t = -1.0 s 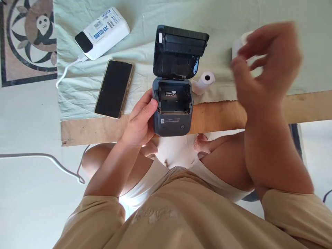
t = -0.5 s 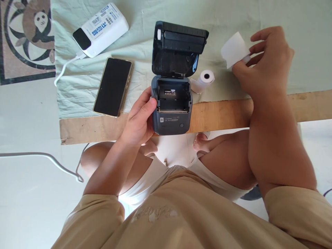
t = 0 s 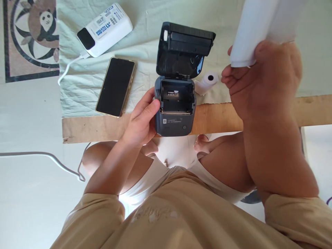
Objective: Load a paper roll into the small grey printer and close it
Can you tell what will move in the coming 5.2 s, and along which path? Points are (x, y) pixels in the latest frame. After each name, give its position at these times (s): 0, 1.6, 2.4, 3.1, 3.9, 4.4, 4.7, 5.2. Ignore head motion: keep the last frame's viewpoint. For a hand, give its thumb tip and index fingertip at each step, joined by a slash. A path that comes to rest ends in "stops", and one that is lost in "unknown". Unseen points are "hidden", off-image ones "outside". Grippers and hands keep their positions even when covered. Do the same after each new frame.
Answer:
small grey printer with hinged lid: (175, 102) (177, 108) (167, 94) stops
white paper roll with wide black core: (254, 31) (168, 100) (167, 131) (158, 124) (162, 123) (160, 115) (162, 115) (160, 118)
left hand: (161, 91)/(167, 95) (160, 89)/(162, 79) (130, 85)/(155, 81) (151, 152)/(157, 96) (163, 162)/(167, 103) (159, 124)/(148, 87) (183, 150)/(166, 93) (187, 146)/(172, 99)
right hand: (244, 55)/(248, 42) (178, 117)/(185, 101) (164, 137)/(170, 135) (172, 152)/(185, 127) unknown

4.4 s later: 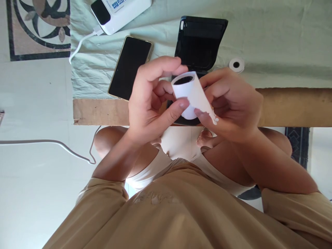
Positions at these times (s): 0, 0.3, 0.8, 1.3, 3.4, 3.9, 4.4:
small grey printer with hinged lid: (196, 76) (196, 76) (196, 76) (196, 76) (196, 90) (192, 90) (197, 93)
white paper roll with wide black core: (188, 94) (189, 95) (187, 97) (193, 102) (206, 71) (193, 91) (195, 103)
left hand: (184, 105)/(183, 59) (204, 135)/(198, 69) (207, 132)/(204, 77) (212, 138)/(209, 86) (191, 83)/(188, 83) (180, 80)/(182, 86) (199, 98)/(185, 66)
right hand: (194, 115)/(201, 113) (196, 108)/(198, 108) (164, 121)/(176, 95) (187, 115)/(196, 101) (205, 79)/(205, 74) (199, 90)/(196, 109) (207, 81)/(204, 62)

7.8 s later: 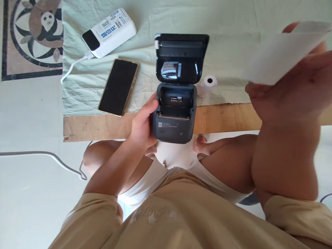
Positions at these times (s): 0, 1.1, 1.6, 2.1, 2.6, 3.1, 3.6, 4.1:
small grey printer with hinged lid: (175, 109) (175, 107) (175, 109) (178, 109) (181, 111) (178, 110) (181, 113) (181, 111)
white paper roll with wide black core: (285, 52) (247, 77) stops
white paper roll with narrow core: (207, 84) (207, 84) (208, 84) (220, 84) (189, 100) (176, 121) (182, 121) (181, 134)
left hand: (159, 95)/(170, 96) (157, 92)/(170, 95) (156, 95)/(171, 91) (162, 95)/(172, 95) (180, 110)/(175, 90) (166, 106)/(169, 90) (182, 123)/(170, 86) (179, 125)/(171, 86)
right hand: (275, 58)/(247, 51) (207, 94)/(204, 72) (200, 90)/(205, 69) (213, 84)/(213, 59) (187, 103)/(188, 100) (181, 122)/(184, 132) (166, 130)/(166, 109) (183, 121)/(185, 107)

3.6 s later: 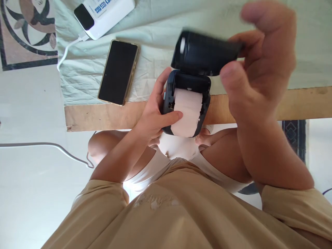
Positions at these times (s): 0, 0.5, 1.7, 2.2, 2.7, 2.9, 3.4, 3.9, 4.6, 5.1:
small grey printer with hinged lid: (186, 100) (186, 98) (184, 99) (184, 97) (185, 96) (188, 98) (188, 100) (183, 95) (180, 94) (183, 94)
white paper roll with wide black core: (270, 52) (270, 52) (270, 52) (270, 52) (270, 52) (270, 52) (270, 52) (270, 52) (270, 52) (263, 58)
white paper roll with narrow core: (187, 108) (186, 121) (183, 124) (183, 117) (181, 115) (190, 102) (191, 105) (203, 92) (218, 76) (215, 83)
left hand: (187, 111)/(174, 70) (183, 113)/(174, 69) (189, 91)/(178, 88) (164, 79)/(173, 85) (162, 74)/(175, 83) (177, 84)/(183, 84) (182, 88)/(186, 79) (169, 83)/(176, 83) (164, 81)/(170, 83) (170, 81)/(175, 83)
right hand: (169, 119)/(170, 95) (188, 109)/(191, 93) (188, 113)/(187, 69) (190, 103)/(187, 66) (188, 104)/(195, 66) (238, 45)/(261, 69) (198, 98)/(193, 100) unknown

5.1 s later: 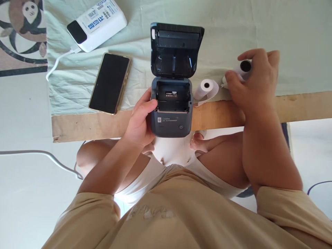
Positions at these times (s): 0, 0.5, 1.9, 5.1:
small grey printer with hinged lid: (172, 104) (175, 105) (174, 111) (173, 112)
white paper roll with wide black core: (241, 71) (220, 77) (175, 117) (172, 134)
left hand: (159, 93)/(165, 94) (164, 95)/(167, 92) (173, 119)/(167, 89) (161, 107)/(163, 99)
right hand: (227, 77)/(232, 62) (227, 91)/(195, 57) (206, 85)/(201, 57) (177, 125)/(174, 86)

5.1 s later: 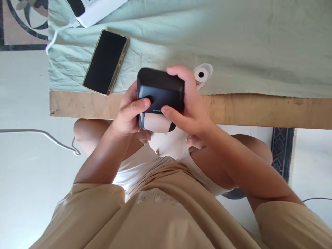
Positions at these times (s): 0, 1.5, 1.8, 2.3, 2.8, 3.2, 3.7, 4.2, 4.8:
small grey printer with hinged lid: (160, 98) (165, 92) (159, 92) (156, 84) (147, 73) (153, 81) stops
white paper roll with wide black core: (157, 122) (160, 116) (158, 113) (154, 104) (152, 90) (155, 85) (163, 76) (259, 40) (233, 32)
left hand: (147, 91)/(155, 85) (150, 79)/(162, 71) (138, 72)/(154, 67) (137, 70)/(155, 66) (132, 63)/(148, 61) (137, 69)/(147, 61) (140, 72)/(151, 64) (138, 70)/(148, 69) (136, 69)/(150, 66)
right hand: (161, 111)/(161, 68) (166, 101)/(168, 62) (167, 94)/(152, 74) (163, 88)/(145, 63) (145, 52)/(153, 48) (162, 54)/(160, 65) (171, 83)/(167, 59) (233, 60)/(236, 44) (192, 81)/(186, 58)

